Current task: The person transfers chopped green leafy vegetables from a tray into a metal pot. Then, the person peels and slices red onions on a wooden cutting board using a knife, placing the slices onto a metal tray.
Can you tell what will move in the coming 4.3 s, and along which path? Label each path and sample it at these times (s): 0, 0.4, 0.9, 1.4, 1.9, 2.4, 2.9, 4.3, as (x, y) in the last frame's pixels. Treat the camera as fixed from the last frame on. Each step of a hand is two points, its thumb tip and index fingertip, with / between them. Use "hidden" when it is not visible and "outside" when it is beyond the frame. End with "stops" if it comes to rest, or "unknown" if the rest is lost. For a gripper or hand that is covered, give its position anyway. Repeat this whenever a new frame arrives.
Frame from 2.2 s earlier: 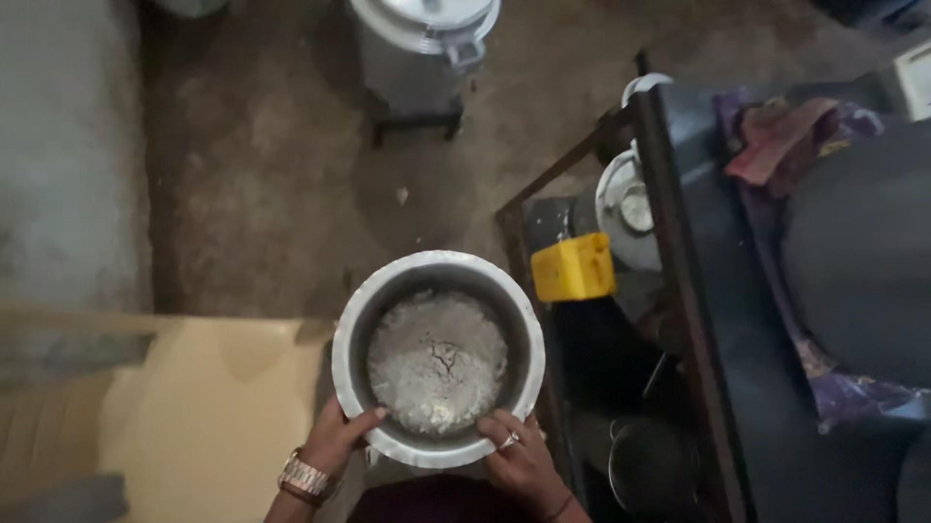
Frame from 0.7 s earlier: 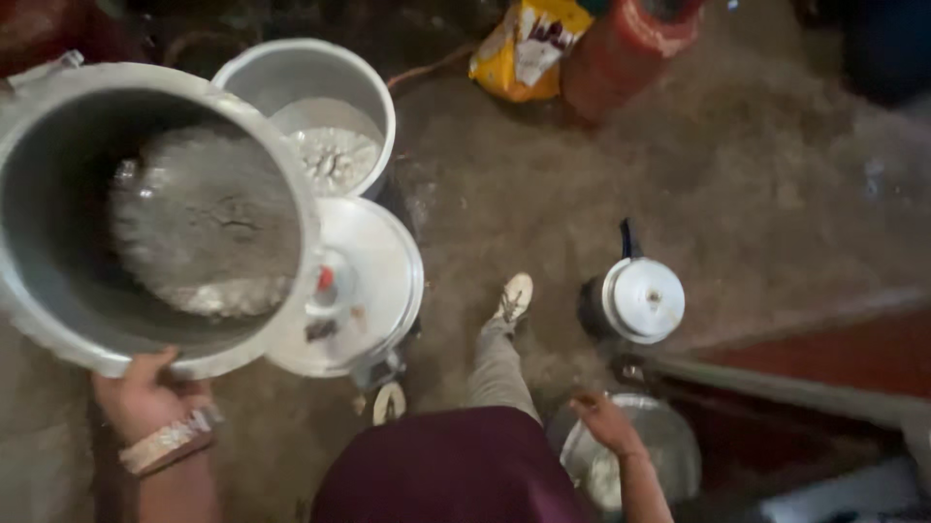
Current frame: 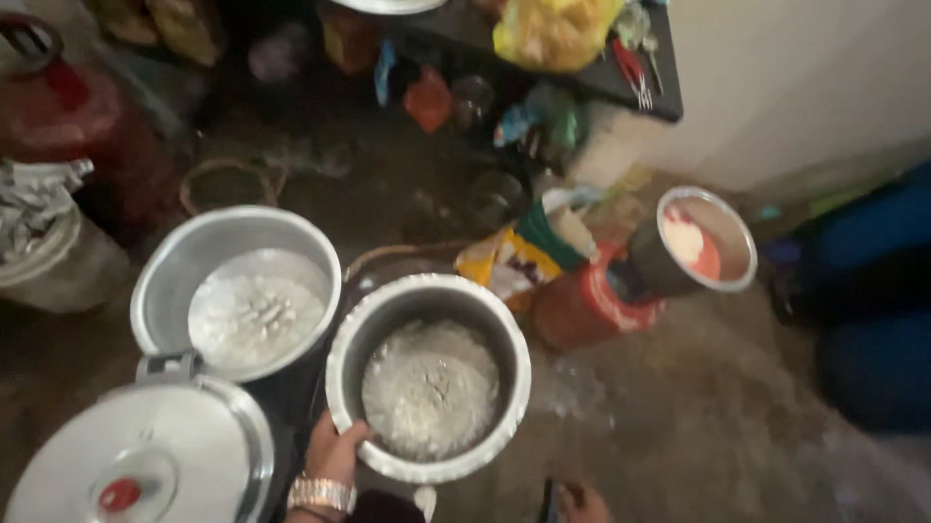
metal pot with crimped rim: (428, 378) (399, 260) (317, 141) (220, 83) outside outside outside outside
left hand: (366, 431)/(360, 407) (360, 299)/(350, 288) (305, 189)/(274, 178) (243, 140)/(212, 135) (188, 24)/(162, 10) outside outside (186, 1)/outside
right hand: (557, 478)/(564, 475) (517, 357)/(519, 357) (513, 257)/(515, 260) (451, 92)/(448, 79) (370, 28)/outside (392, 36)/(402, 6) outside (352, 16)/outside

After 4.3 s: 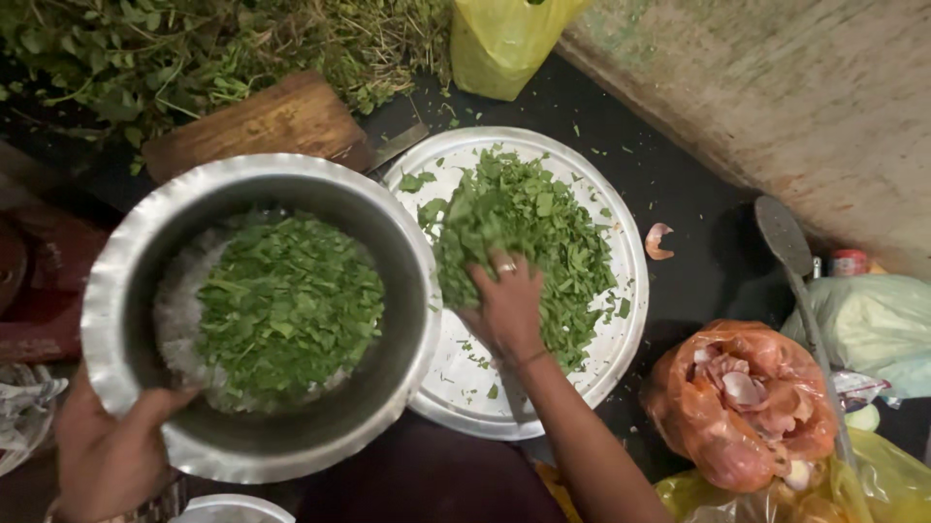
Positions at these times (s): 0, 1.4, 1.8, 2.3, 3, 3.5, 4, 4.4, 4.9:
metal pot with crimped rim: (262, 317) (200, 298) (216, 320) (289, 312) (347, 305) (313, 310) (217, 312) (243, 318) (288, 310)
chopped green leaves: (512, 254) (236, 291) (239, 312) (302, 302) (343, 293) (330, 304) (261, 300) (273, 307) (301, 301)
left hand: (174, 393)/(156, 346) (107, 418)/(116, 391) (138, 406)/(99, 355) (201, 374)/(187, 315) (263, 354)/(255, 293) (228, 374)/(218, 331) (137, 408)/(115, 371) (160, 405)/(148, 375) (201, 381)/(185, 334)
right hand: (451, 306)/(468, 263) (382, 328)/(373, 281) (494, 246)/(504, 217) (506, 325)/(548, 256) (537, 291)/(563, 258) (555, 294)/(563, 269) (519, 254)/(578, 208) (439, 306)/(460, 263) (512, 265)/(521, 242)

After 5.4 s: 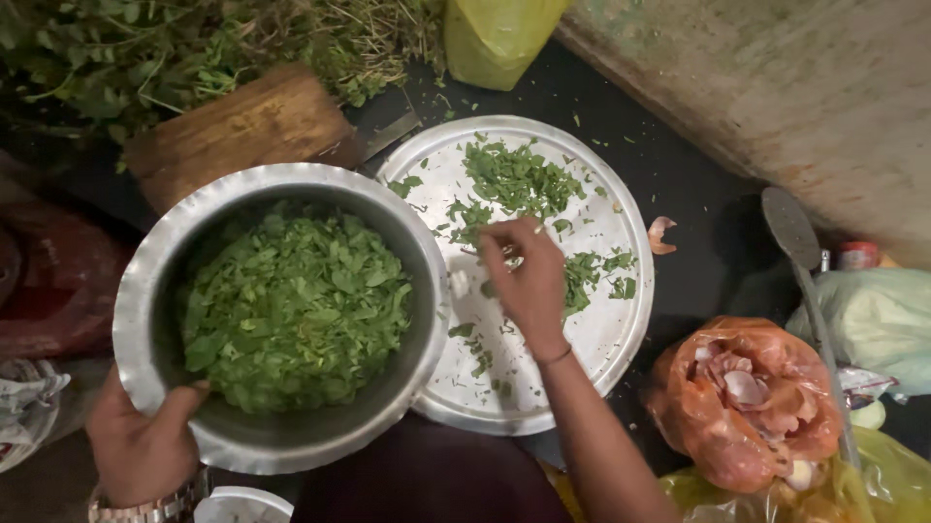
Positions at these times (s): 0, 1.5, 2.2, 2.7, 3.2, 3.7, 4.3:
metal pot with crimped rim: (281, 317) (255, 313) (252, 328) (265, 326) stops
left hand: (197, 389)/(181, 351) (176, 386)/(155, 342) (173, 404)/(147, 364) (184, 394)/(165, 358) (187, 410)/(161, 372) (191, 407)/(161, 372) (186, 402)/(156, 362)
right hand: (482, 243)/(480, 234) (516, 304)/(555, 263) (439, 244)/(460, 191) (525, 226)/(535, 234) (389, 227)/(394, 212) (413, 212)/(417, 205) (421, 226)/(427, 226)

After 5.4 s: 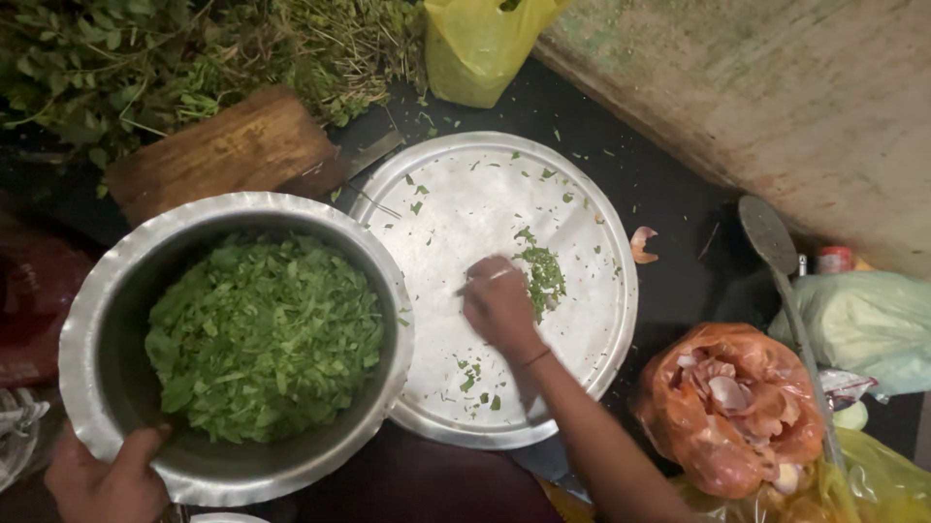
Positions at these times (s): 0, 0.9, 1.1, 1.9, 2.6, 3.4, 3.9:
metal pot with crimped rim: (236, 347) (245, 341) (263, 335) (246, 338) stops
left hand: (159, 432)/(126, 386) (168, 424)/(140, 390) (176, 416)/(149, 383) (165, 422)/(139, 389) stops
right hand: (465, 297)/(460, 297) (517, 244)/(525, 256) (436, 271)/(434, 282) (474, 306)/(516, 253) (518, 343)/(512, 330) (451, 399)/(477, 335) (518, 206)/(573, 185)

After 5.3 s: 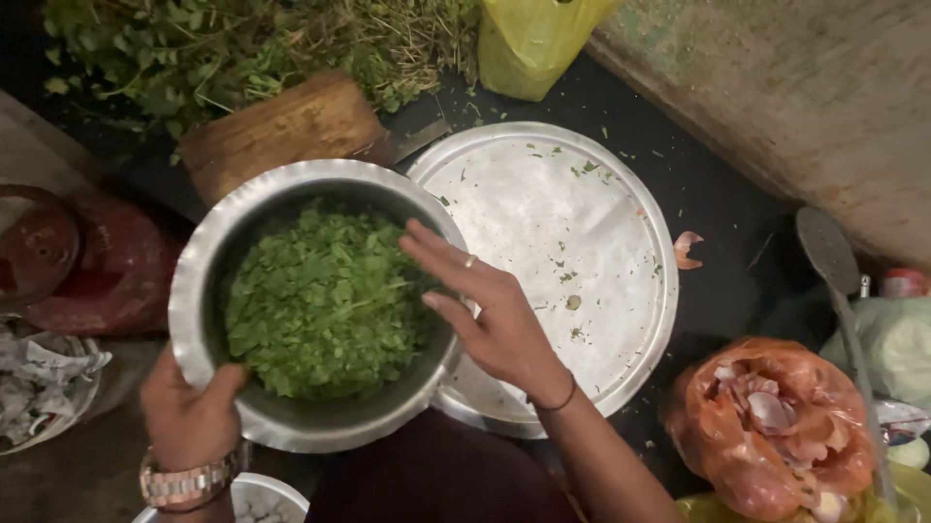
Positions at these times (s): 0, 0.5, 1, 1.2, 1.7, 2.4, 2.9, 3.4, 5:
metal pot with crimped rim: (317, 305) (332, 313) (691, 226) (785, 215) (800, 228) stops
chopped green leaves: (326, 304) (353, 313) (669, 239) (758, 229) (777, 236) stops
wooden cutting board: (284, 134) (284, 134) (284, 134) (279, 143) (283, 146) (506, 232) (519, 238) stops
black-handled knife: (416, 141) (416, 141) (416, 141) (416, 141) (416, 141) (416, 141) (379, 167) (477, 320) (616, 384)
left hand: (234, 369)/(223, 333) (250, 375)/(235, 337) (364, 264)/(339, 169) (341, 237)/(316, 125) (311, 209)/(295, 95) (504, 287)/(562, 206) (376, 202)/(360, 162) (471, 336)/(487, 302) (302, 207)/(300, 190)
right hand: (446, 294)/(427, 256) (442, 345)/(483, 264) (744, 326)/(783, 290) (801, 295)/(854, 282) (803, 332)/(857, 330) (597, 342)/(626, 318) (602, 364)/(621, 344) (527, 348)/(526, 314) (575, 401)/(578, 401)

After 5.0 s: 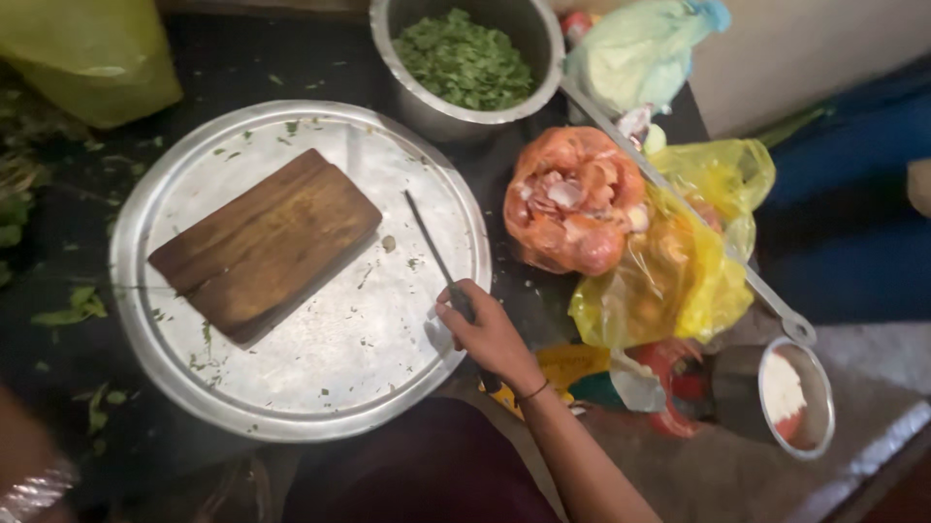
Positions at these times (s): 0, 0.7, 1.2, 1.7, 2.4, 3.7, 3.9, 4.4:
black-handled knife: (444, 272) (453, 283) (413, 235) stops
red onion: hidden hidden hidden hidden hidden (575, 228) (578, 219) (439, 233)
left hand: (31, 405)/(6, 394) (242, 348)/(225, 318) (298, 343)/(281, 298) (323, 336)/(308, 299) (440, 317)/(446, 293) (586, 250)/(563, 190) (587, 236)/(569, 197) (432, 231)/(433, 196)
right hand: (436, 308)/(440, 304) (453, 336)/(463, 294) (424, 303)/(430, 250) (522, 246)/(526, 243) (577, 255)/(573, 231) (609, 281)/(608, 278) (620, 276)/(621, 274) (488, 299)/(487, 291)

